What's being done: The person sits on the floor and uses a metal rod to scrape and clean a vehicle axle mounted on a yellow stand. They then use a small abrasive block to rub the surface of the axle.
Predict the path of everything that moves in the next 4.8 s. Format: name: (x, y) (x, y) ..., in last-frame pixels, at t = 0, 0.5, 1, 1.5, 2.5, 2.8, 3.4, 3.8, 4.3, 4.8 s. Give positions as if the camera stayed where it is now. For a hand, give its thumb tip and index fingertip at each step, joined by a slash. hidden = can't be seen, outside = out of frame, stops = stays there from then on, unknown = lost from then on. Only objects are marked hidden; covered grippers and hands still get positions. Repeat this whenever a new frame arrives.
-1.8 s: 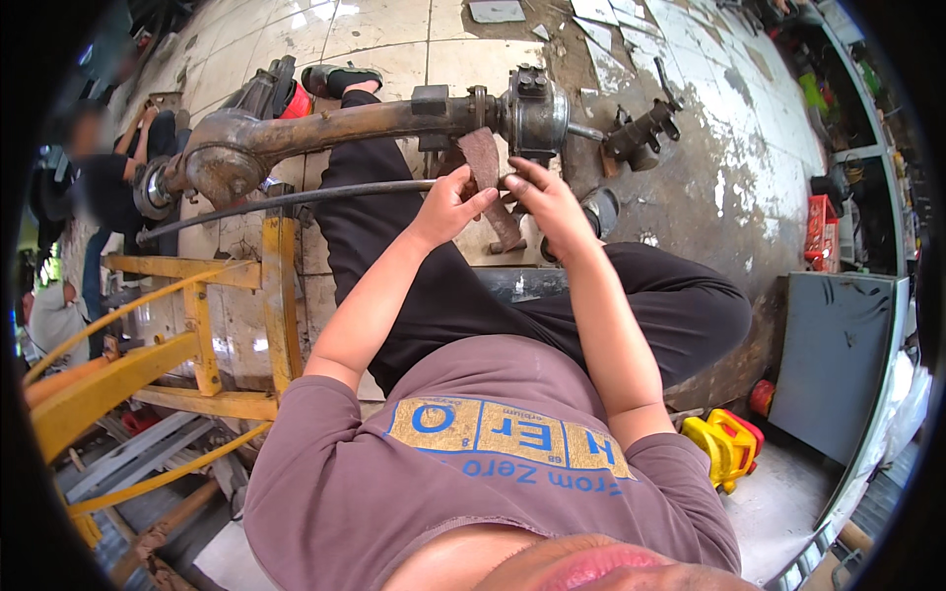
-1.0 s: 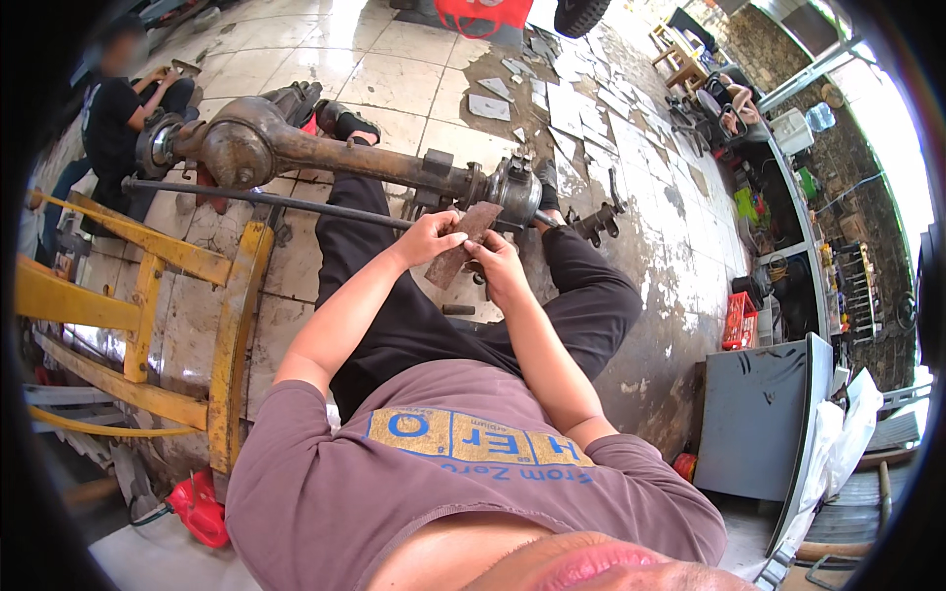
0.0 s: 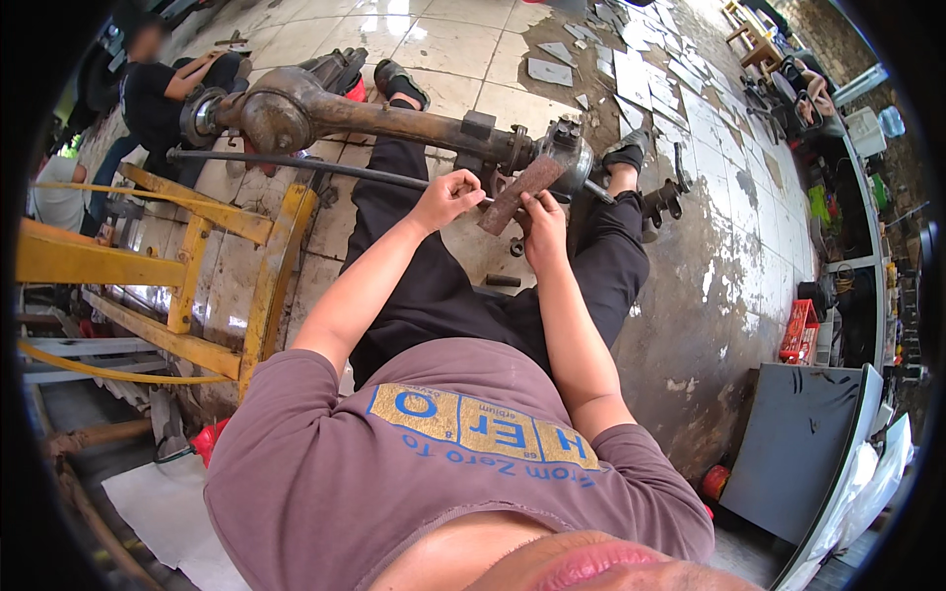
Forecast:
brown sandpaper strip: (520, 194) (543, 182) (633, 159) (567, 157) (549, 179) (627, 165) (578, 156) stops
right hand: (521, 195)/(519, 190) (551, 172)/(549, 165) (628, 160)/(634, 153) (556, 171)/(565, 147) (564, 190)/(563, 164) (610, 171)/(617, 159) (570, 173)/(577, 154) (558, 172)/(577, 151) (559, 170)/(578, 148) (559, 178)/(577, 156)

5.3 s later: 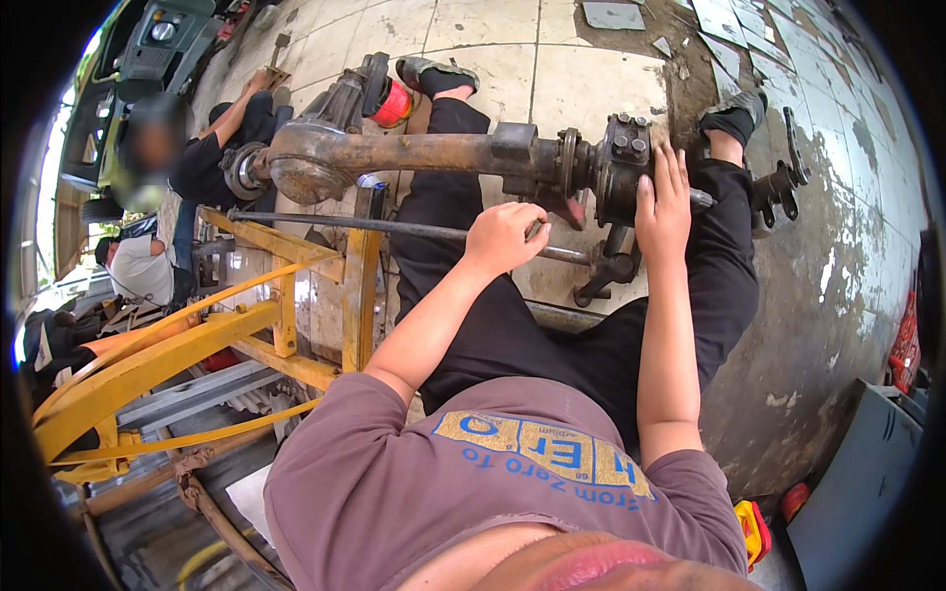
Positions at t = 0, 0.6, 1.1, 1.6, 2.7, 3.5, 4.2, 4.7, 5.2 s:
right hand: (645, 177)/(659, 148) (653, 176)/(661, 148) (640, 179)/(660, 148) (638, 185)/(659, 156) (644, 176)/(663, 148) (636, 178)/(660, 149) (642, 185)/(657, 149) (653, 189)/(658, 142) (645, 202)/(685, 154)

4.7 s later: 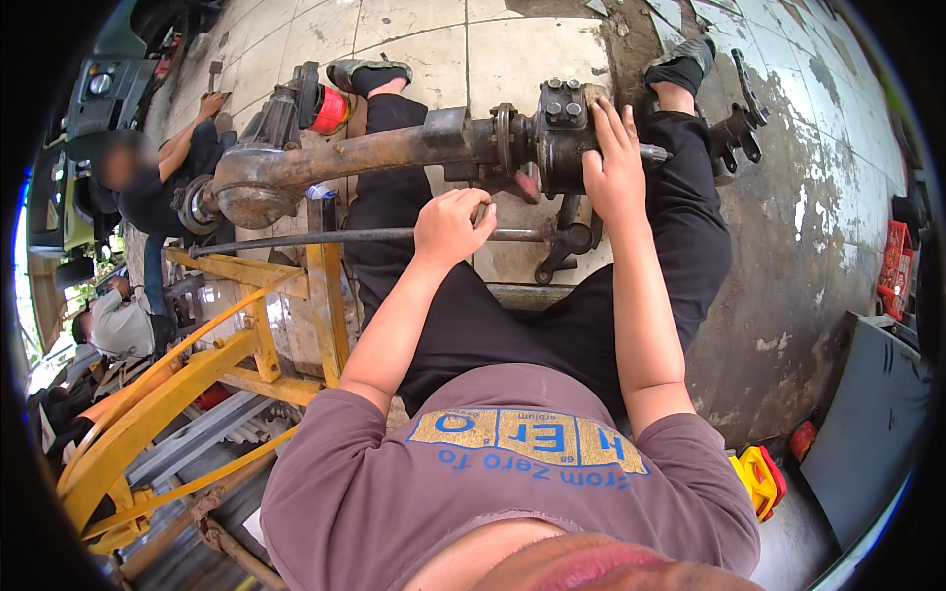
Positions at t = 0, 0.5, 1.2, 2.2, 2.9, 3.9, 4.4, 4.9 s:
brown sandpaper strip: (597, 109) (602, 123) (464, 197) (510, 197) (506, 198) (573, 147) (605, 134) (607, 130)
left hand: (490, 207)/(486, 203) (487, 207)/(482, 199) (458, 189)/(458, 176) (492, 214)/(489, 203) (509, 230)/(494, 216) (474, 185)/(486, 158) (486, 189)/(483, 176) (484, 193)/(481, 185)
right hand: (597, 153)/(596, 105) (589, 169)/(623, 112) (515, 240)/(479, 224) (509, 207)/(522, 199) (508, 207)/(519, 193) (559, 198)/(545, 172) (583, 168)/(586, 129) (582, 166)/(589, 129)

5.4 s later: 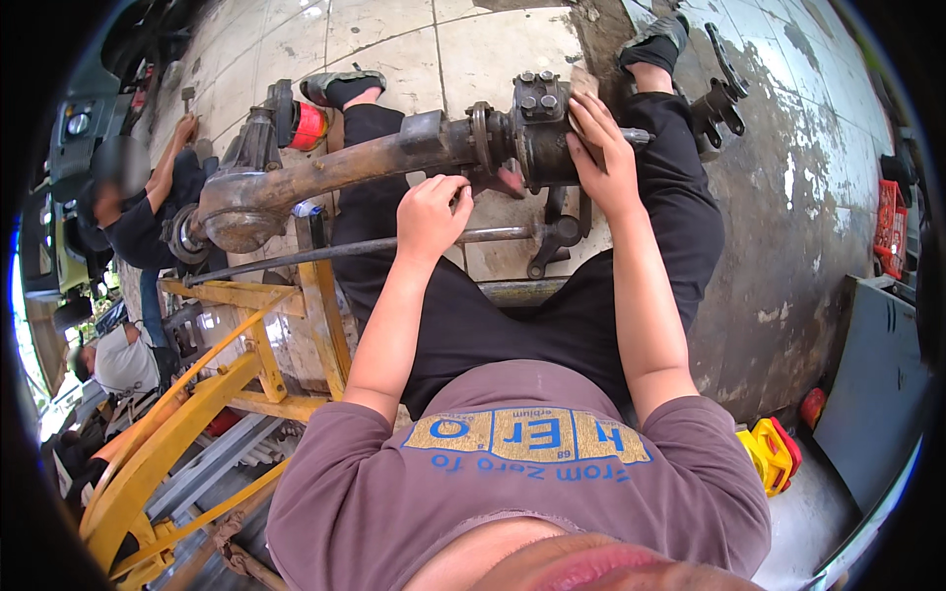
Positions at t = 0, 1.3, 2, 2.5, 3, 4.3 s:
brown sandpaper strip: (585, 109) (599, 125) (600, 130) (596, 133) (593, 143) (608, 121)
left hand: (465, 191)/(462, 187) (464, 163)/(459, 141) (487, 153)/(472, 116) (486, 152)/(471, 116) (484, 149)/(471, 114) (492, 149)/(476, 113)

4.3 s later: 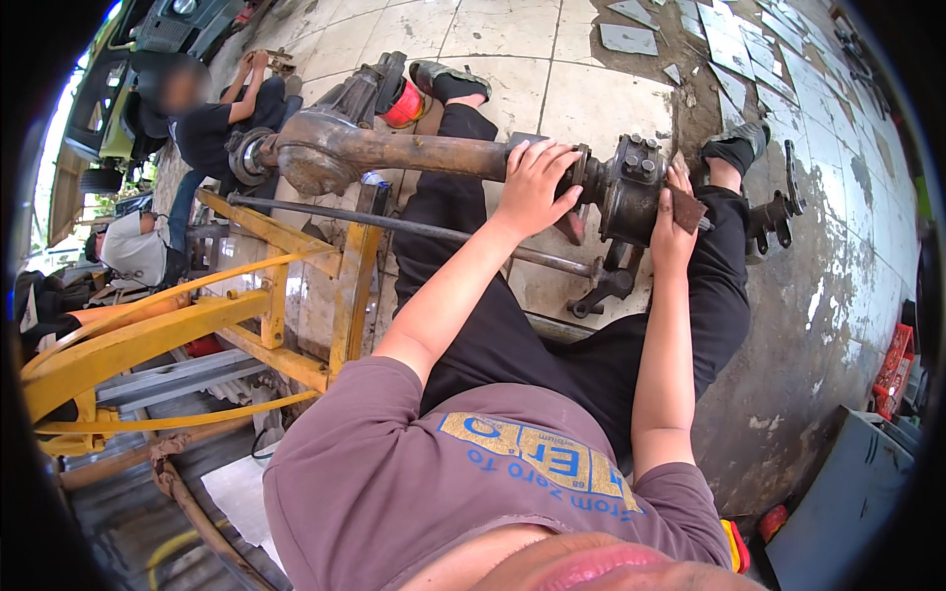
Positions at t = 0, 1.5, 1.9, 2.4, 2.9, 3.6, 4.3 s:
brown sandpaper strip: (684, 201) (689, 206) (683, 220) (690, 205) (690, 211) (693, 204) (683, 214)

